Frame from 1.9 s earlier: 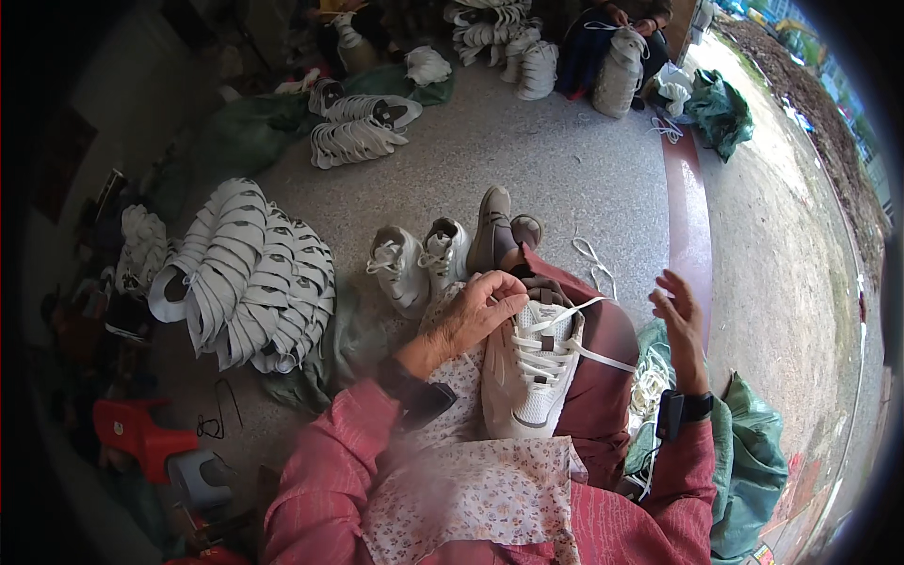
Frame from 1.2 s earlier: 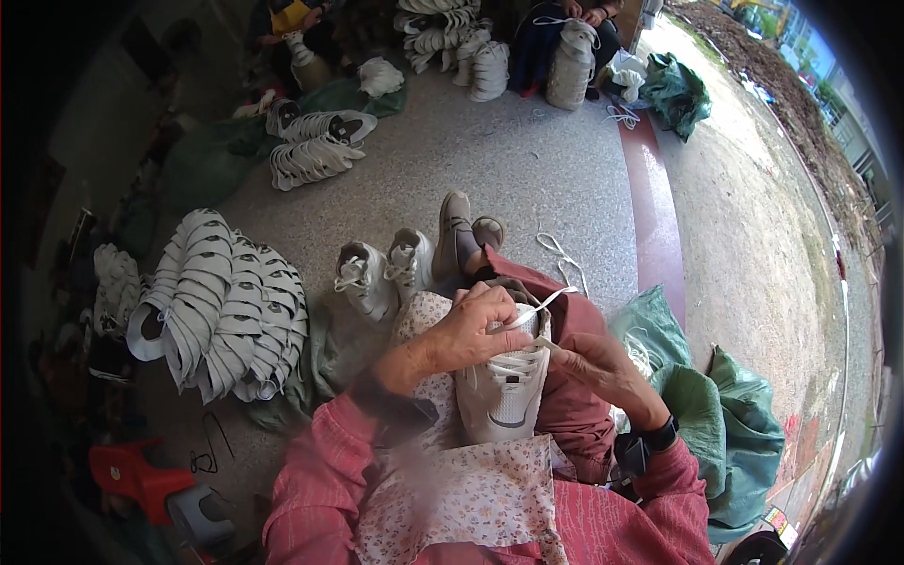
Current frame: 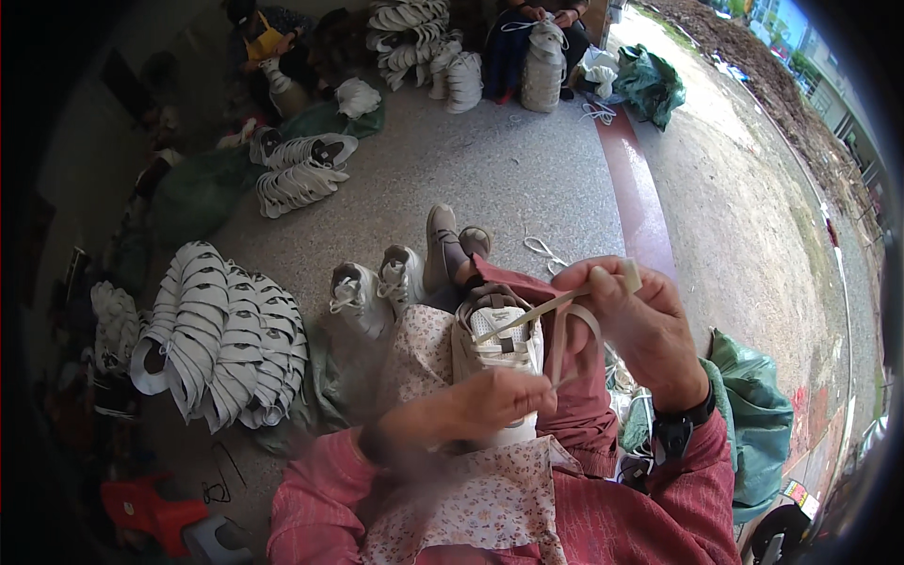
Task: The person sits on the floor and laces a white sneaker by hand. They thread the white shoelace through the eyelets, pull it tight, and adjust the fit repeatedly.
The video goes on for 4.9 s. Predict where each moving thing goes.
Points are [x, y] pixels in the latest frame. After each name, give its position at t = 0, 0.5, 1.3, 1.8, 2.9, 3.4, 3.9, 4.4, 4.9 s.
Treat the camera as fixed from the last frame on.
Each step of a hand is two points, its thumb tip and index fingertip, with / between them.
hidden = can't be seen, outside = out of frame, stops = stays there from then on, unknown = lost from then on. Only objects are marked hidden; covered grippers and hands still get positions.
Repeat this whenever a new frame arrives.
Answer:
white sneaker upper: [497, 353] [497, 353] [497, 353] [497, 353] [510, 373] [510, 374] [509, 372] [502, 365] [501, 364]
white shoelace: [544, 314] [510, 337] [505, 337] [503, 343] [520, 349] [519, 349] [519, 351] [498, 335] [494, 337]
left hand: [544, 402]/[548, 395] [377, 286]/[402, 290] [319, 295]/[341, 288] [308, 314]/[327, 309] [523, 326]/[526, 323] [525, 333]/[529, 326] [519, 328]/[515, 323] [387, 308]/[381, 307] [412, 312]/[413, 296]
right hand: [608, 271]/[561, 282] [642, 288]/[625, 290] [649, 294]/[635, 288] [651, 284]/[638, 276] [553, 329]/[549, 346] [547, 327]/[539, 343] [559, 305]/[542, 335] [565, 322]/[549, 315] [551, 328]/[545, 326]

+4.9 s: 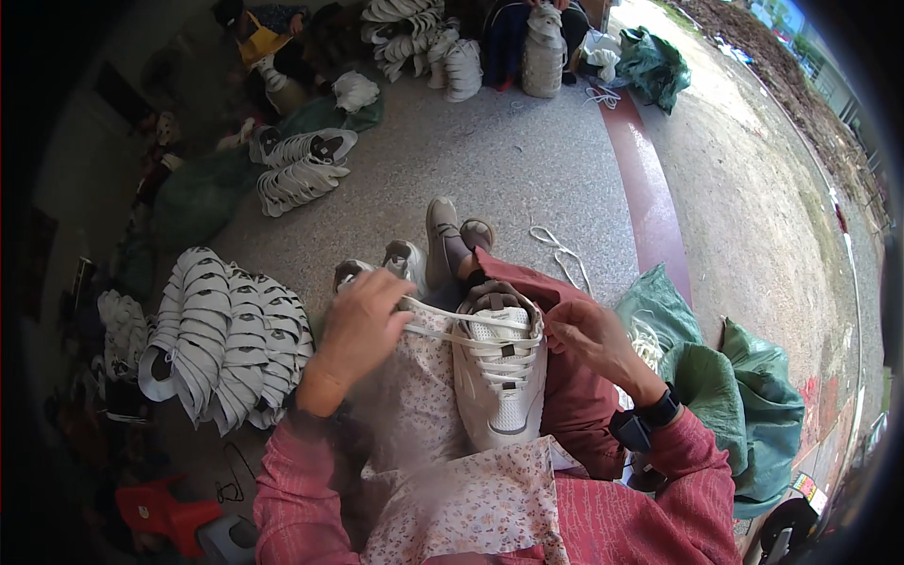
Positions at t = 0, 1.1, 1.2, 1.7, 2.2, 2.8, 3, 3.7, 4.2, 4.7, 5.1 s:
white shoelace: [494, 339] [518, 351] [519, 349] [515, 353] stops
left hand: [409, 315]/[409, 299] [526, 348]/[516, 341] [528, 343]/[518, 340] [528, 339]/[520, 341] [518, 331]/[525, 320] [516, 321]/[509, 321] [507, 310]/[496, 314] [522, 328]/[522, 323] [527, 322]/[525, 318] [521, 320]/[514, 315] [514, 296]/[507, 299]
right hand: [554, 329]/[549, 326] [559, 327]/[559, 339] [566, 321]/[565, 333] [549, 337]/[540, 312] [553, 324]/[566, 327] [545, 324]/[551, 327] [536, 329]/[543, 320] [545, 338]/[551, 327] [565, 334]/[556, 311] [549, 339]/[539, 314] [549, 334]/[538, 314]

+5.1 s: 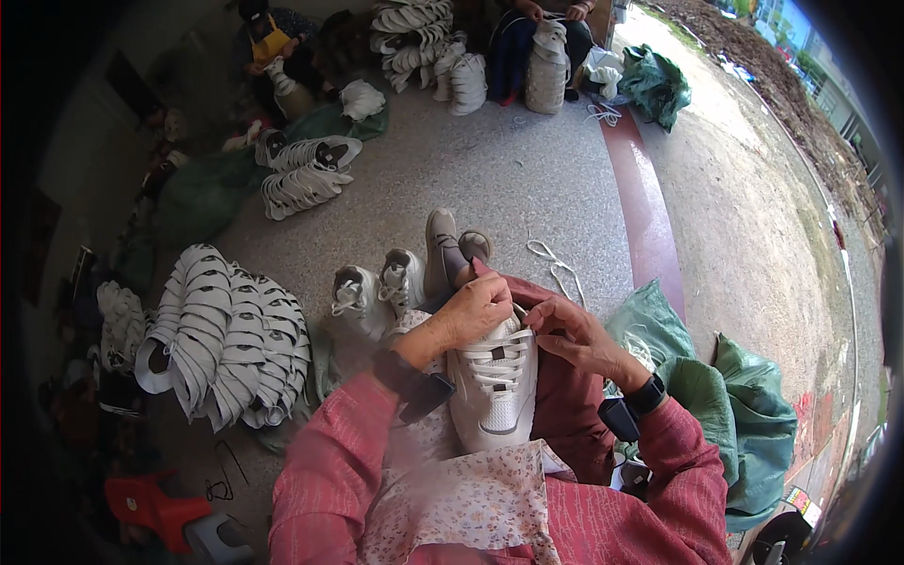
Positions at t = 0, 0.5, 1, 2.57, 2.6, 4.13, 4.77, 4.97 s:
white shoelace: [503, 353] [500, 354] [500, 348] [507, 328] [509, 327] [473, 322] [479, 344] [484, 344]
left hand: [508, 305]/[501, 307] [510, 289]/[507, 295] [497, 310]/[500, 301] [462, 289]/[459, 297] [454, 286]/[449, 297] [296, 234]/[304, 194] [313, 304]/[318, 293] [317, 314]/[320, 302]
right hand: [540, 341]/[530, 321] [527, 340]/[517, 330] [528, 329]/[544, 315] [530, 328]/[498, 323] [529, 330]/[498, 329] [528, 350]/[531, 343] [523, 340]/[523, 352] [510, 342]/[514, 352]

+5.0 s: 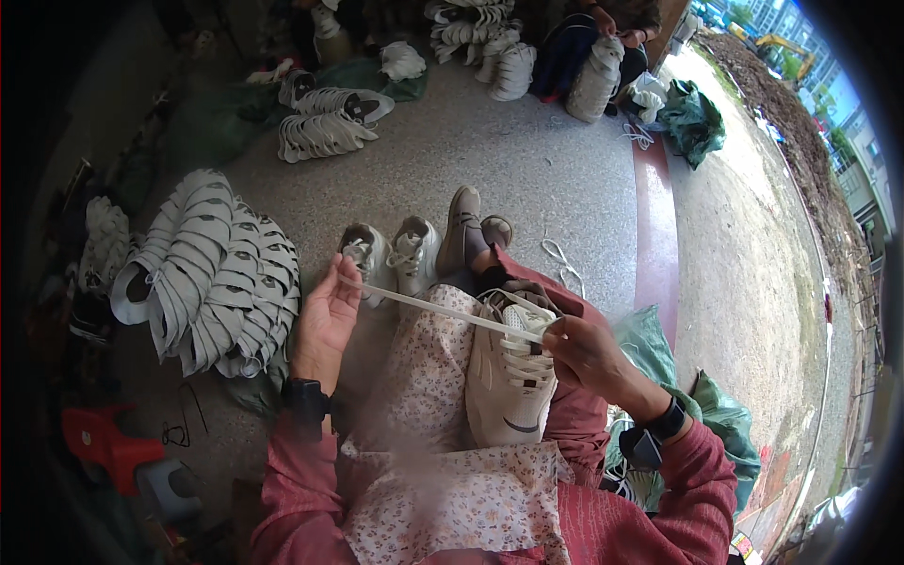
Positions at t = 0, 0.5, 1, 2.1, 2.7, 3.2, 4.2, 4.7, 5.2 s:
white shoelace: [514, 335] [523, 342] [511, 340] [520, 354] [519, 355] [536, 345] [534, 343] [520, 337] [521, 338]
left hand: [331, 268]/[337, 256] [320, 279]/[321, 269] [387, 288]/[393, 296] [488, 326]/[476, 331] [487, 334]/[480, 334] [523, 361]/[519, 340] [526, 352]/[512, 354] [496, 330]/[493, 331] [332, 366]/[314, 341]
right hand: [546, 339]/[545, 349] [587, 290]/[585, 285] [548, 337]/[545, 325] [515, 329]/[506, 320] [511, 327]/[506, 324] [551, 292]/[551, 292] [567, 353]/[566, 341] [570, 336]/[578, 319] [562, 420]/[570, 387]

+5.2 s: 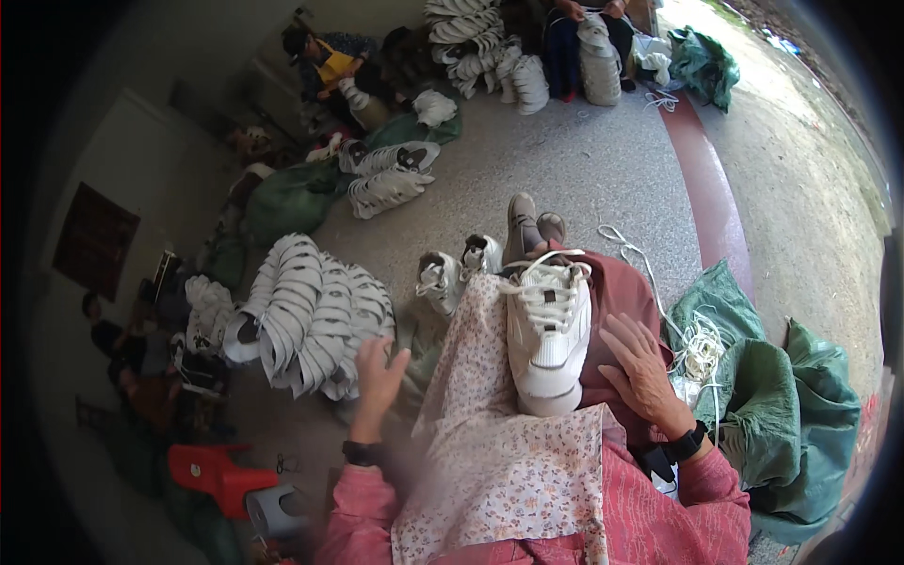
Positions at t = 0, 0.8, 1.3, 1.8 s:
white sneaker upper: [548, 336] [551, 323] [541, 328] [418, 321]
white shoelace: [548, 298] [549, 291] [525, 307] [445, 284]
left hand: [407, 356]/[392, 339] [514, 275]/[526, 282] [500, 284]/[512, 273] [395, 282]/[429, 267]
right hand: [607, 371]/[605, 335] [574, 284]/[572, 264] [582, 294]/[571, 270] [582, 283]/[566, 279]

